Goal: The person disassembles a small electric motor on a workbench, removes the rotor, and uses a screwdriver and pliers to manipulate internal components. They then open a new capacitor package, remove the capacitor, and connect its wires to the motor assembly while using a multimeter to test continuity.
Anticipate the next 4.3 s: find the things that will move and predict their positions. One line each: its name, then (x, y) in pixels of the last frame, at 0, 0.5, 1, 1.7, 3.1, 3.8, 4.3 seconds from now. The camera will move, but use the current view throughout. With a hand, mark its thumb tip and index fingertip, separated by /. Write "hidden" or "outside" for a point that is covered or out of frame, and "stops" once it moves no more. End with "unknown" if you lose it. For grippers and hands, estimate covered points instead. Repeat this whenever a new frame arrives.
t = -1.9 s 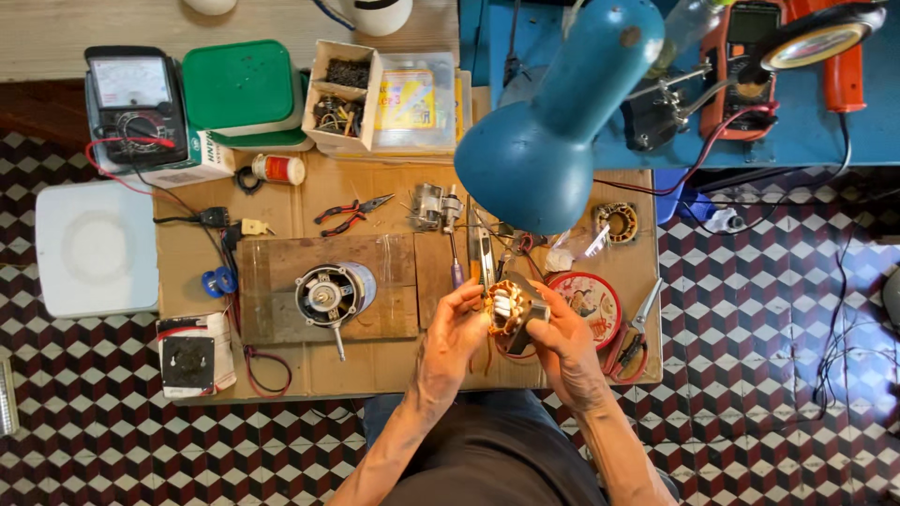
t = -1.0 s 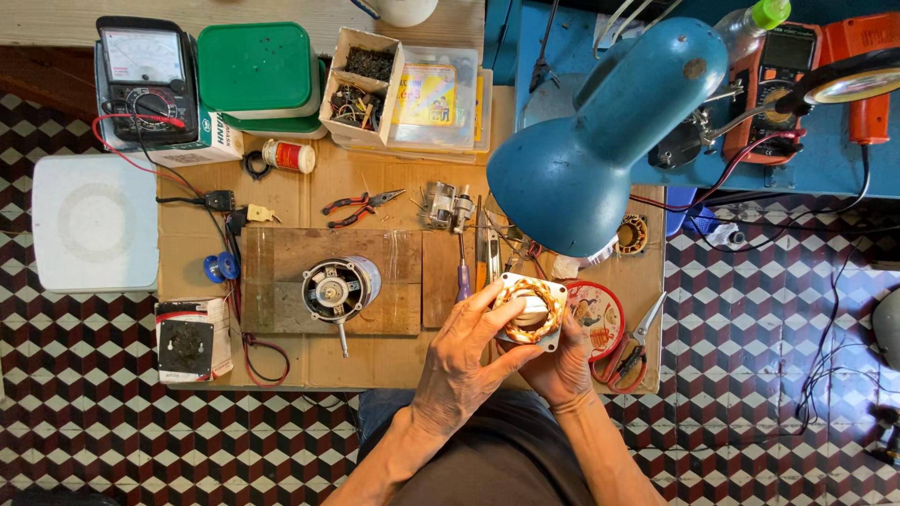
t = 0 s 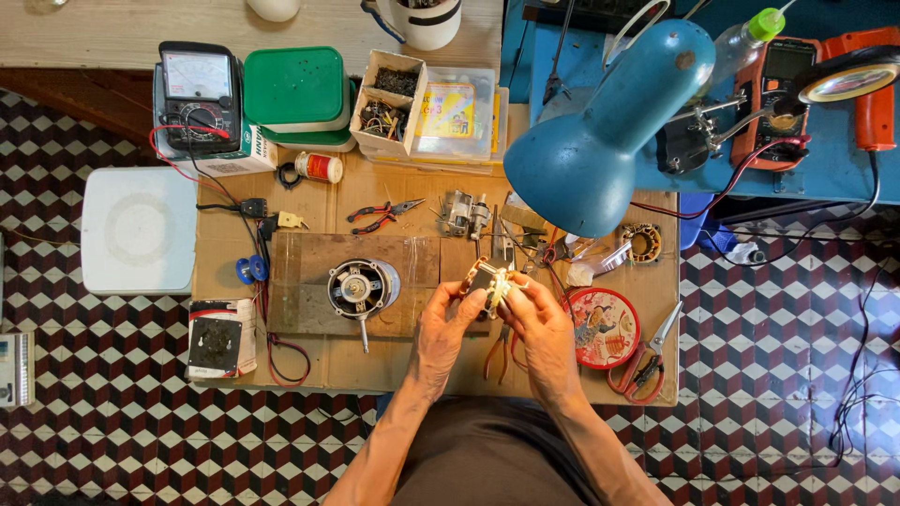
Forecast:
copper-wound motor stator with white cable: (487, 288) (469, 285) (466, 277) (472, 290) (449, 280) (478, 283) (505, 277)
left hand: (478, 295)/(480, 289) (454, 290)/(460, 290) (447, 277)/(454, 280) (458, 285)/(461, 294) (413, 281)/(439, 291) (435, 274)/(465, 288) (472, 254)/(500, 266)
right hand: (519, 292)/(510, 278) (548, 299)/(545, 297) (527, 358)/(515, 359) (523, 332)/(534, 306) (486, 360)/(479, 367) (485, 360)/(475, 353) (536, 274)/(519, 252)

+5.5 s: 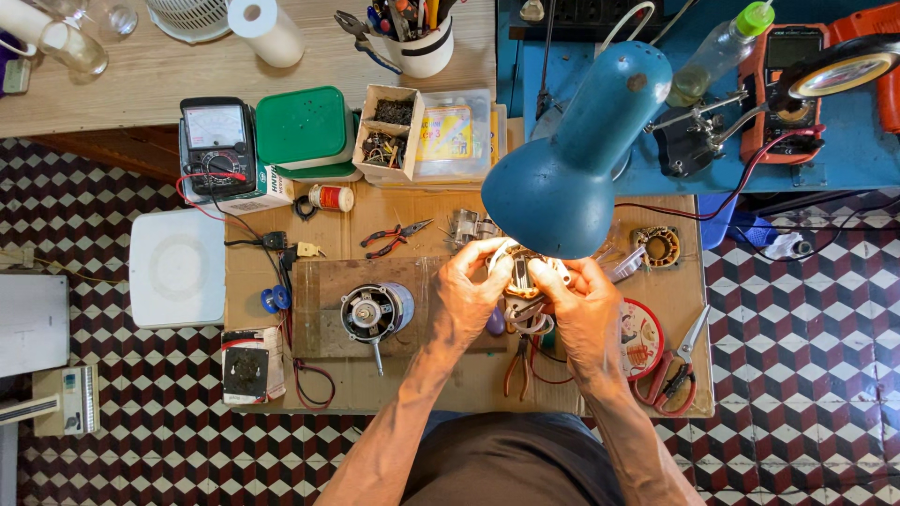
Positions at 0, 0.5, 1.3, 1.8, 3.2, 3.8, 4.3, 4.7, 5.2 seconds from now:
right hand: (540, 266)/(542, 259) (542, 270)/(540, 262) (545, 277)/(544, 257) (544, 279)/(545, 257) (539, 283)/(540, 268) stops

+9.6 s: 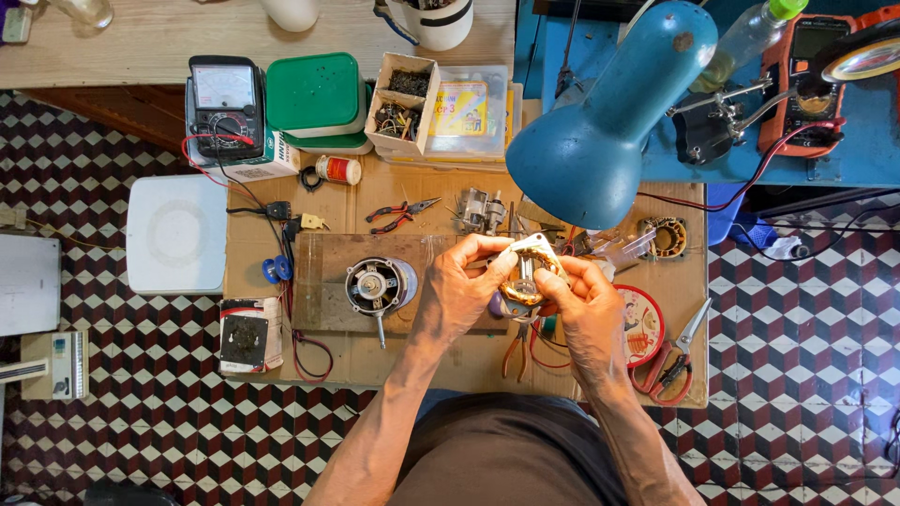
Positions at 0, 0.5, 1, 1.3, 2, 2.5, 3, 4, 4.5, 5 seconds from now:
copper-wound motor stator with white cable: (530, 271) (519, 276) (512, 279) (511, 283) (471, 287) (459, 278) (462, 276) (457, 294) (429, 325) (432, 331)
left hand: (510, 257)/(512, 244) (498, 258)/(502, 248) (460, 296)/(477, 287) (474, 317)/(481, 315) (452, 357)/(460, 351) (445, 351)/(441, 328) (450, 344)/(454, 331) (454, 337)/(455, 330) (500, 451)/(522, 420) (474, 450)/(483, 441)
right hand: (542, 274)/(546, 261) (532, 280)/(540, 264) (535, 281)/(527, 273) (529, 283)/(526, 275) (484, 291)/(492, 280) (471, 280)/(479, 267) (472, 285)/(480, 272) (550, 430)/(549, 407) (512, 469)/(511, 449) (612, 430)/(613, 414)

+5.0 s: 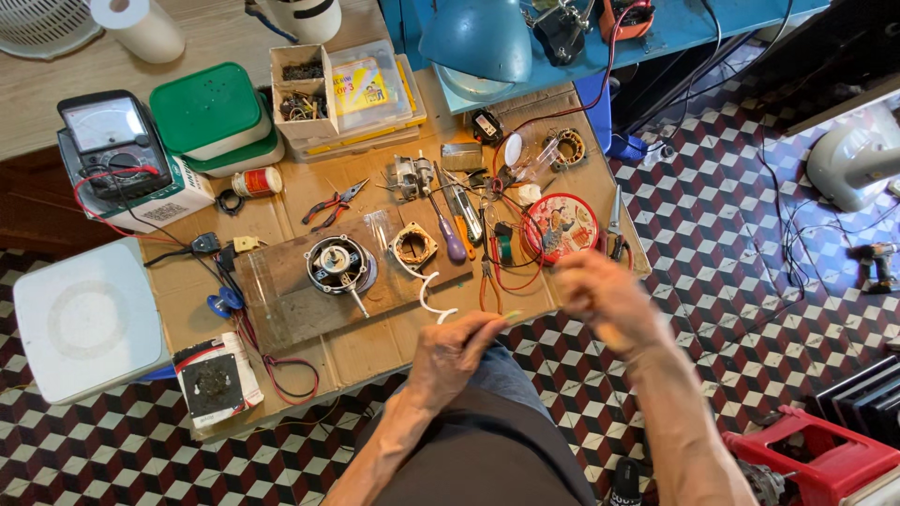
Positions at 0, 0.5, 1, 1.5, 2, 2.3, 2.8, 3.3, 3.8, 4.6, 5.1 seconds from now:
left hand: (490, 329)/(494, 324) (463, 302)/(472, 301) (460, 301)/(467, 301) (469, 307)/(472, 311) (467, 302)/(472, 300) (461, 296)/(478, 294) (465, 299)/(477, 295) (471, 299)/(475, 293) (477, 302)/(489, 297) (501, 327)/(494, 314) (501, 341)/(507, 331)
right hand: (587, 268)/(582, 259) (509, 280)/(506, 261) (481, 295)/(473, 290) (485, 296)/(477, 294) (500, 283)/(487, 289) (503, 277)/(492, 287) (501, 282)/(489, 287) (523, 306)/(511, 298) (515, 318)/(513, 318) (525, 318)/(525, 318) (523, 309)/(518, 312)

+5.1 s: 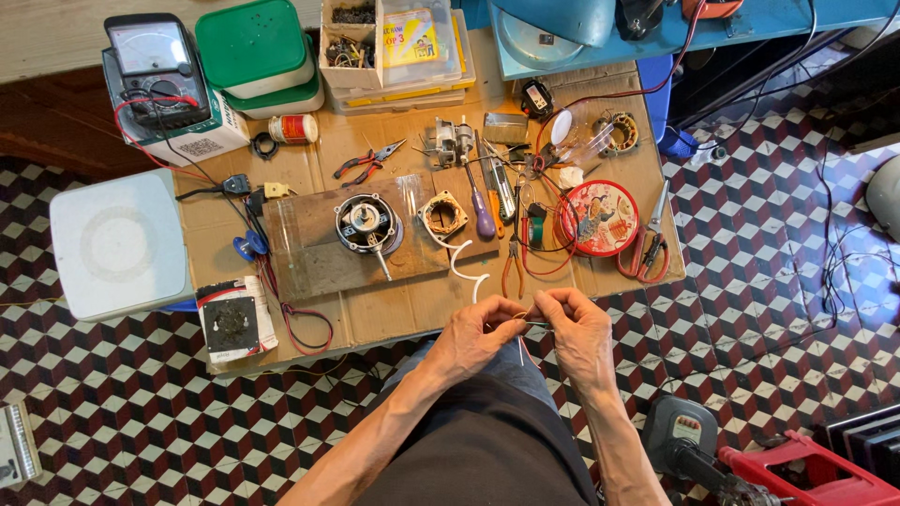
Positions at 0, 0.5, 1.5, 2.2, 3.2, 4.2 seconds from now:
left hand: (516, 324)/(522, 315) (516, 324)/(521, 320) (497, 298)/(499, 296) (478, 293)/(475, 294) (494, 270)/(493, 267) (484, 256)/(486, 257)
right hand: (543, 296)/(537, 298) (536, 298)/(528, 307) (591, 264)/(580, 271) (575, 220)/(573, 211) (575, 226)/(571, 222) (578, 234)/(571, 232)

